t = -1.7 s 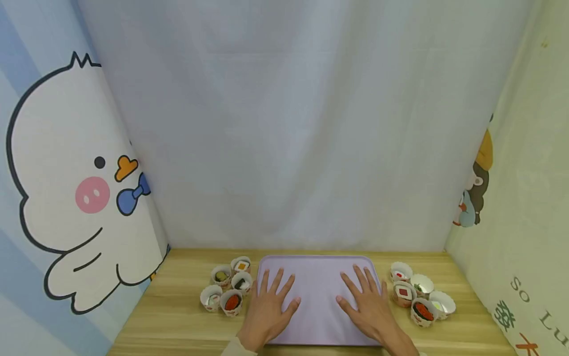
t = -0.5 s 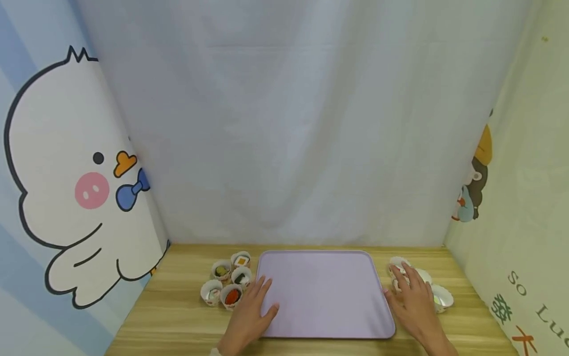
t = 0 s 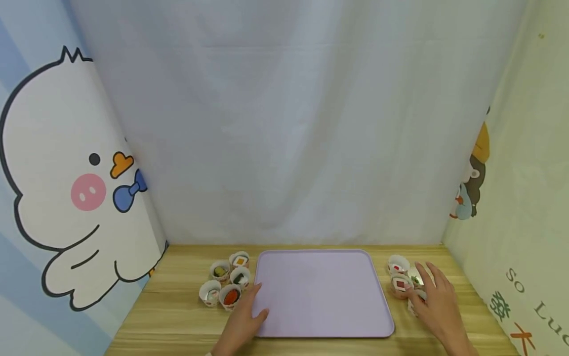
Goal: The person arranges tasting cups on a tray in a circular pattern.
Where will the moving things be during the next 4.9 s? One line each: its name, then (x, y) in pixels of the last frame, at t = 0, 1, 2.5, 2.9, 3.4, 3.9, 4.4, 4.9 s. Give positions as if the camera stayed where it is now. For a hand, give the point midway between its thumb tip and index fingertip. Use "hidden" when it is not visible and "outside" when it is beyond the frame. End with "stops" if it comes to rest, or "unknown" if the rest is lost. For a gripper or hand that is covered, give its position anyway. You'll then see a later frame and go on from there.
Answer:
paper cup with pale white-green sushi: (438, 297) (438, 297) (438, 295) (438, 295) (447, 295) (443, 280) (424, 263) (410, 263)
left hand: (263, 291) (252, 296) (251, 301) stops
right hand: (400, 270) (433, 280) (423, 287) (424, 287) (431, 285) (427, 272) (409, 257) (397, 256)

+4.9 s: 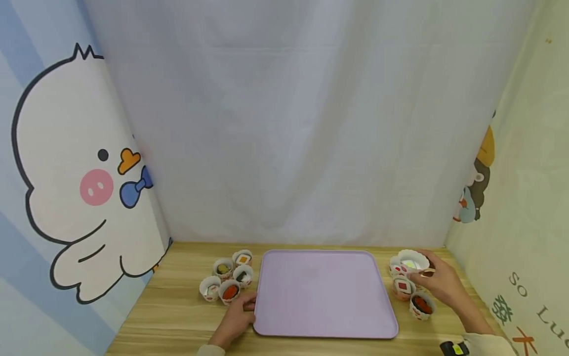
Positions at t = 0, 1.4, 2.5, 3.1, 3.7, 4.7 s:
paper cup with pale white-green sushi: (413, 264) (347, 247) (320, 256) stops
right hand: (399, 258) (339, 245) (315, 253) (316, 252) (332, 246) (373, 250)

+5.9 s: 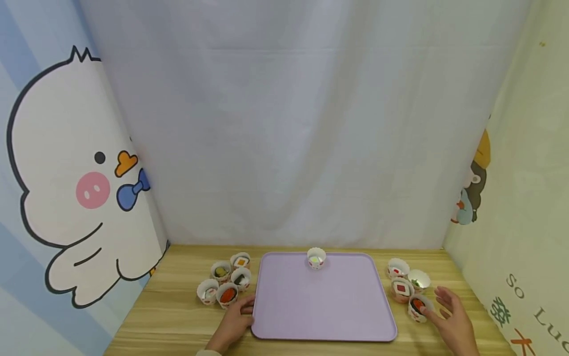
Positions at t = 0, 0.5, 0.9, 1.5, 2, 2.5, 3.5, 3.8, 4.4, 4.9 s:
paper cup with red roe sushi: (419, 308) (421, 308) (416, 310) (414, 310) (412, 311) (417, 311) (391, 280) (375, 272) (353, 260) (343, 262)
right hand: (418, 288) (412, 294) (408, 298) (402, 303) (398, 304) (403, 302) (379, 273) (365, 265) (344, 255) (335, 257)

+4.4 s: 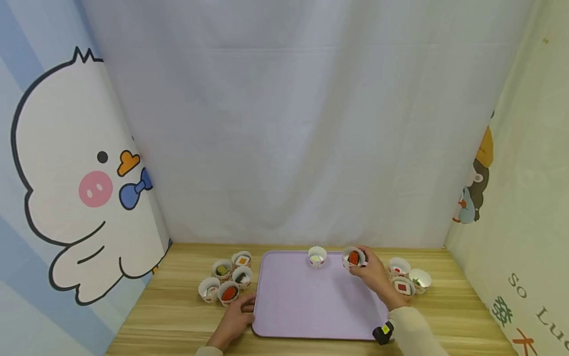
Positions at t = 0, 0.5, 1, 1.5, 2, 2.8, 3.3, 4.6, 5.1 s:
paper cup with red roe sushi: (354, 259) (344, 261) (341, 262) (337, 262) stops
right hand: (345, 254) (336, 256) (333, 257) (331, 257) (332, 254) (340, 247) (355, 246) (404, 262) (411, 269)

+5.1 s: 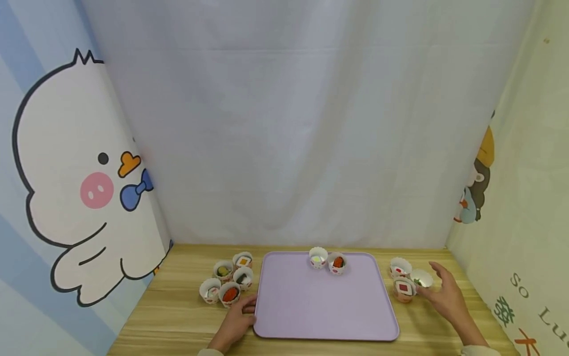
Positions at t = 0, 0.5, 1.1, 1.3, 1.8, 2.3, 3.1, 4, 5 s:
paper cup with green-garnished sushi: (421, 280) (422, 279) (422, 280) (422, 279) (423, 279) (435, 279) (440, 272) (397, 266) (359, 274)
right hand: (412, 269) (411, 269) (410, 268) (408, 269) (408, 269) (420, 268) (423, 262) (382, 258) (349, 266)

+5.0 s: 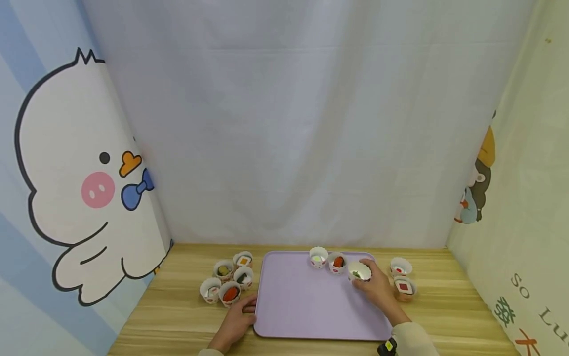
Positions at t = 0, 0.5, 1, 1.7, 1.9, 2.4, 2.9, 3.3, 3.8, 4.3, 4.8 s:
right hand: (350, 266) (345, 269) (344, 269) (354, 257) (360, 253) (381, 251) (399, 262) (401, 271) (396, 275) (394, 276) (391, 277)

